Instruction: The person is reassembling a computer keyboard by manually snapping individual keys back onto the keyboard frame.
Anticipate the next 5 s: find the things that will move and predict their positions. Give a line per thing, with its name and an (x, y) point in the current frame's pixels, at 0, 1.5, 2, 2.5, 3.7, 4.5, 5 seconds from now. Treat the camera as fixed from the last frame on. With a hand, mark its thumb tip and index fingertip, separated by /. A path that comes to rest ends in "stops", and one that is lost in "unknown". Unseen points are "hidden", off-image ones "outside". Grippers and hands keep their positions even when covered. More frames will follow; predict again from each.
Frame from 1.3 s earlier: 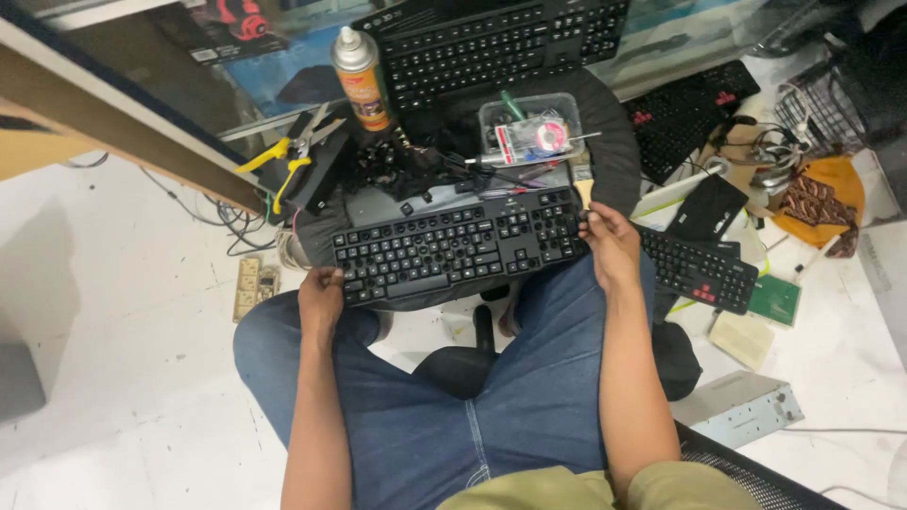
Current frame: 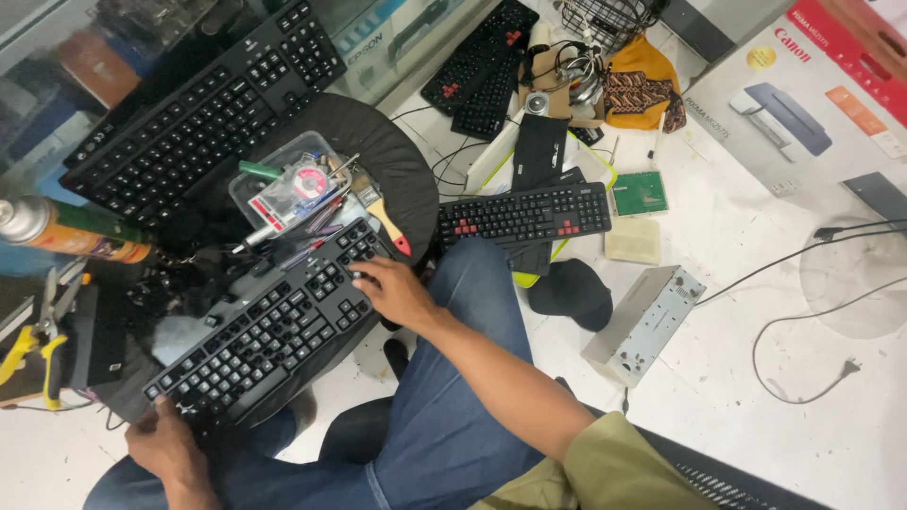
left hand: (158, 396)/(157, 410) (155, 418)/(151, 411) (154, 417)/(150, 412) (157, 418)/(152, 413) (158, 399)/(153, 393) (161, 392)/(147, 396) (158, 390)/(147, 399)
right hand: (356, 281)/(348, 265) (334, 277)/(327, 256) (335, 278)/(324, 262) (329, 281)/(322, 264) (356, 272)/(346, 256) (337, 276)/(329, 264) (335, 274)/(322, 261)

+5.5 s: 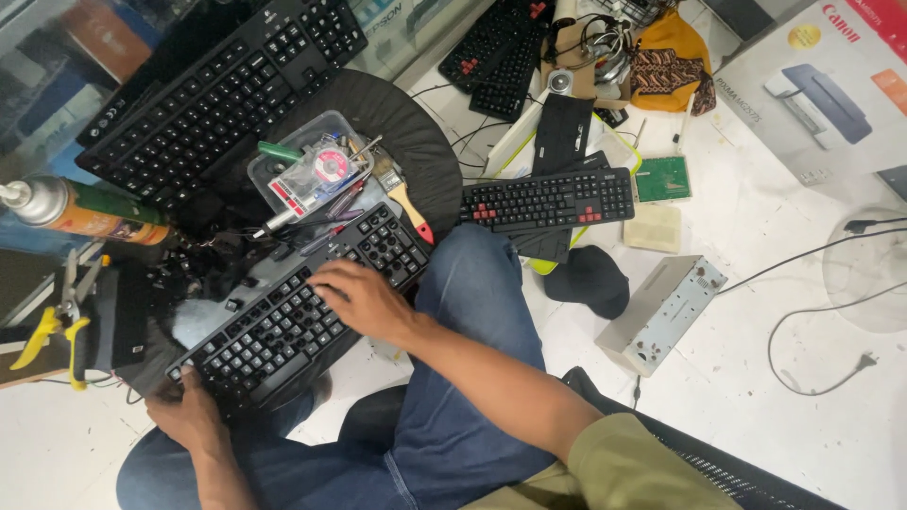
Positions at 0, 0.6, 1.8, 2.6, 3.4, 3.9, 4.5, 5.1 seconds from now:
left hand: (185, 368)/(172, 376) (186, 367)/(173, 379) (183, 366)/(174, 380) (183, 374)/(171, 382) (184, 375)/(172, 379) (190, 370)/(177, 374) (167, 379)/(173, 376) (163, 377)/(167, 380)
right hand: (319, 292)/(306, 281) (323, 294)/(304, 278) (405, 216)/(403, 199) (385, 210)/(389, 195) (267, 263)/(264, 259) (251, 262)/(252, 258) (175, 279)/(167, 270) (149, 315)/(134, 309)

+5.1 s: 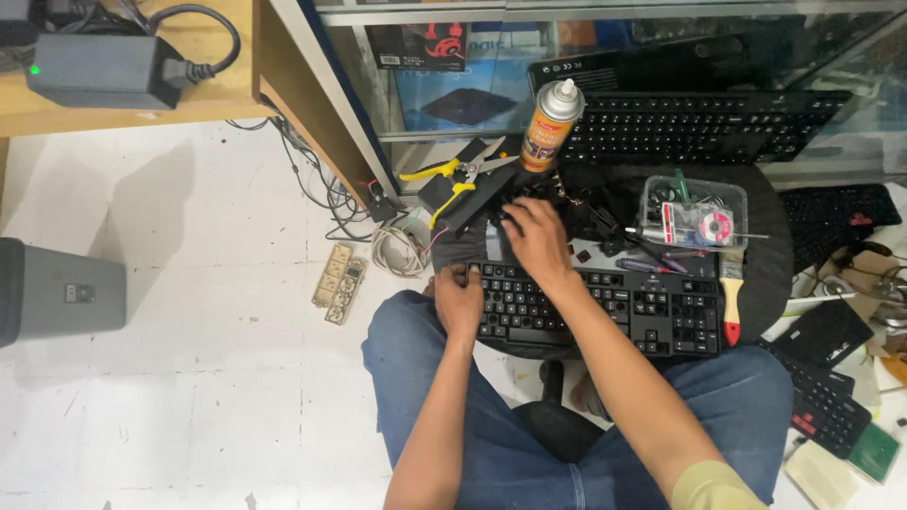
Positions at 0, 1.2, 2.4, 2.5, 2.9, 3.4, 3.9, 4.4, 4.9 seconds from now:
handful of black keycaps: (510, 217) (529, 282) (475, 287) (478, 288) (481, 285) (511, 280) (504, 283) stops
black keycap: hidden (538, 274) (637, 289) (635, 287) (626, 278) (622, 280) stops
left hand: (474, 269)/(464, 270) (503, 262)/(542, 253) (465, 264)/(478, 267) (469, 264)/(481, 267) (464, 264)/(486, 265) (472, 255)/(522, 254) (486, 262)/(515, 259) (487, 260)/(513, 260) (486, 266)/(507, 264)
right hand: (505, 221)/(504, 209) (539, 281)/(540, 263) (639, 291)/(633, 278) (636, 294)/(633, 277) (628, 281)/(621, 274) (620, 286)/(616, 274) (617, 286)/(615, 276) (617, 284)/(615, 274) (615, 280)/(607, 279)

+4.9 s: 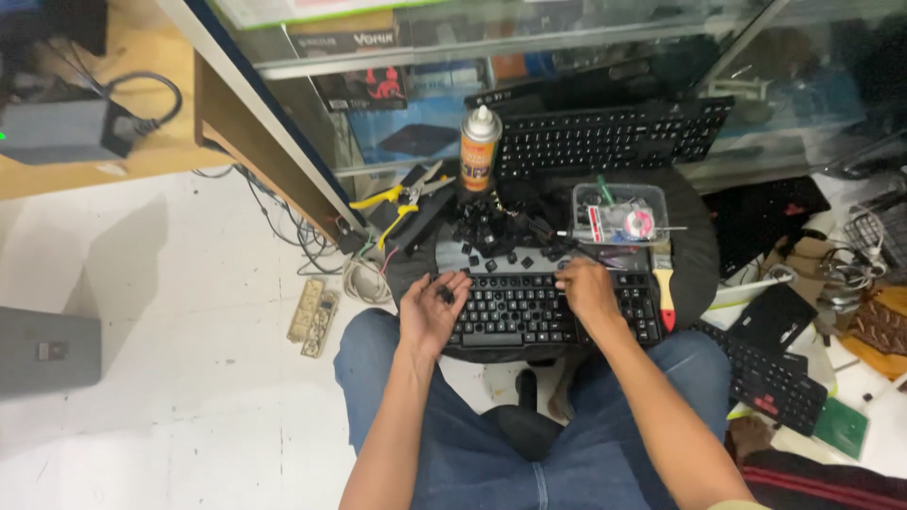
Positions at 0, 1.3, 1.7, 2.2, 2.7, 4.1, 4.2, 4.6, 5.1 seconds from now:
handful of black keycaps: (445, 293) (500, 322) (502, 331) (498, 329) (494, 332) hidden hidden hidden hidden
left hand: (428, 275)/(452, 273) (494, 306)/(515, 302) (496, 313)/(519, 311) (500, 320)/(514, 312) (495, 323)/(502, 316) unknown
right hand: (558, 280)/(551, 280) (521, 339)/(517, 332) (509, 343)/(514, 326) (530, 339)/(535, 317) (520, 342)/(520, 320) (542, 368)/(538, 341) (531, 370)/(526, 353) (506, 359)/(506, 343) (500, 333)/(491, 317)

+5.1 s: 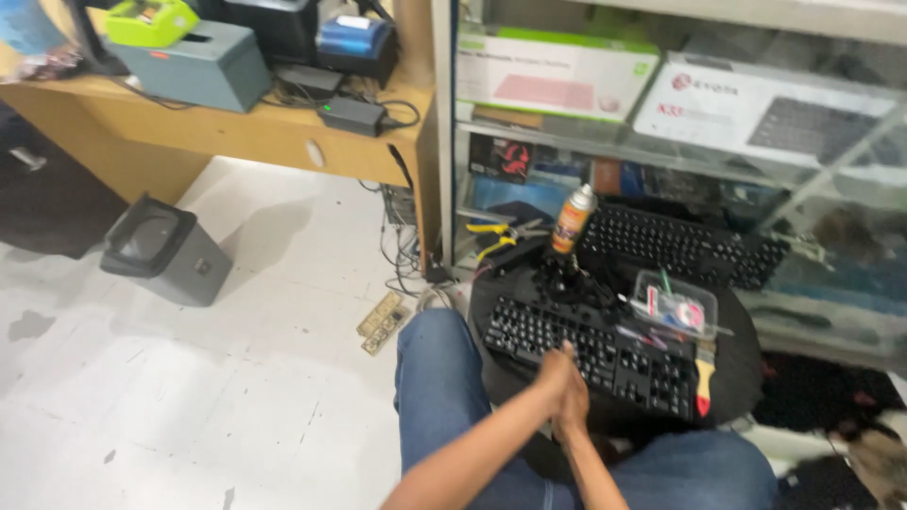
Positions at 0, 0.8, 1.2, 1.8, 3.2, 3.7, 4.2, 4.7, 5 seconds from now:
right hand: (563, 354)/(559, 341) (584, 339)/(574, 336) (580, 336)/(573, 332) (592, 339)/(584, 334) (587, 349)/(573, 345) (582, 352)/(571, 348) (586, 350)/(578, 346) (593, 348)/(585, 343) (595, 351)/(588, 345)

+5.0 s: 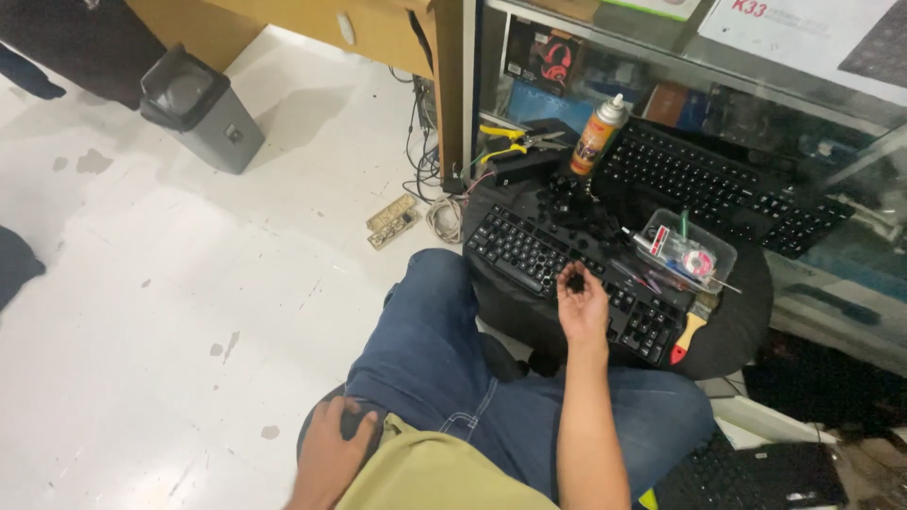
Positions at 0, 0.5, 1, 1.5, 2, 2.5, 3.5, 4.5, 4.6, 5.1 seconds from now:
handful of black keycaps: (574, 282) (572, 273) (573, 274) (562, 265) (551, 256) (540, 247) (533, 251) hidden hidden (523, 232)
black keycap: hidden hidden hidden hidden hidden (551, 232) (558, 240) (550, 254) (550, 255) (584, 247)
left hand: (371, 416)/(359, 414) (360, 416)/(351, 409) (452, 365)/(461, 346) (560, 222)/(570, 235) (545, 237)/(560, 244) (547, 237)/(553, 243) (555, 238)/(554, 245) (557, 255)/(557, 252) (555, 259)/(555, 256) (542, 221)/(544, 226)
right hand: (585, 272)/(580, 265) (595, 266)/(575, 255) (584, 270)/(573, 257) (556, 233)/(553, 217) (543, 226)/(540, 213) (554, 232)/(558, 221) (561, 247)/(571, 230) (545, 259)/(558, 244) (546, 263)/(552, 246) (577, 250)/(584, 240)

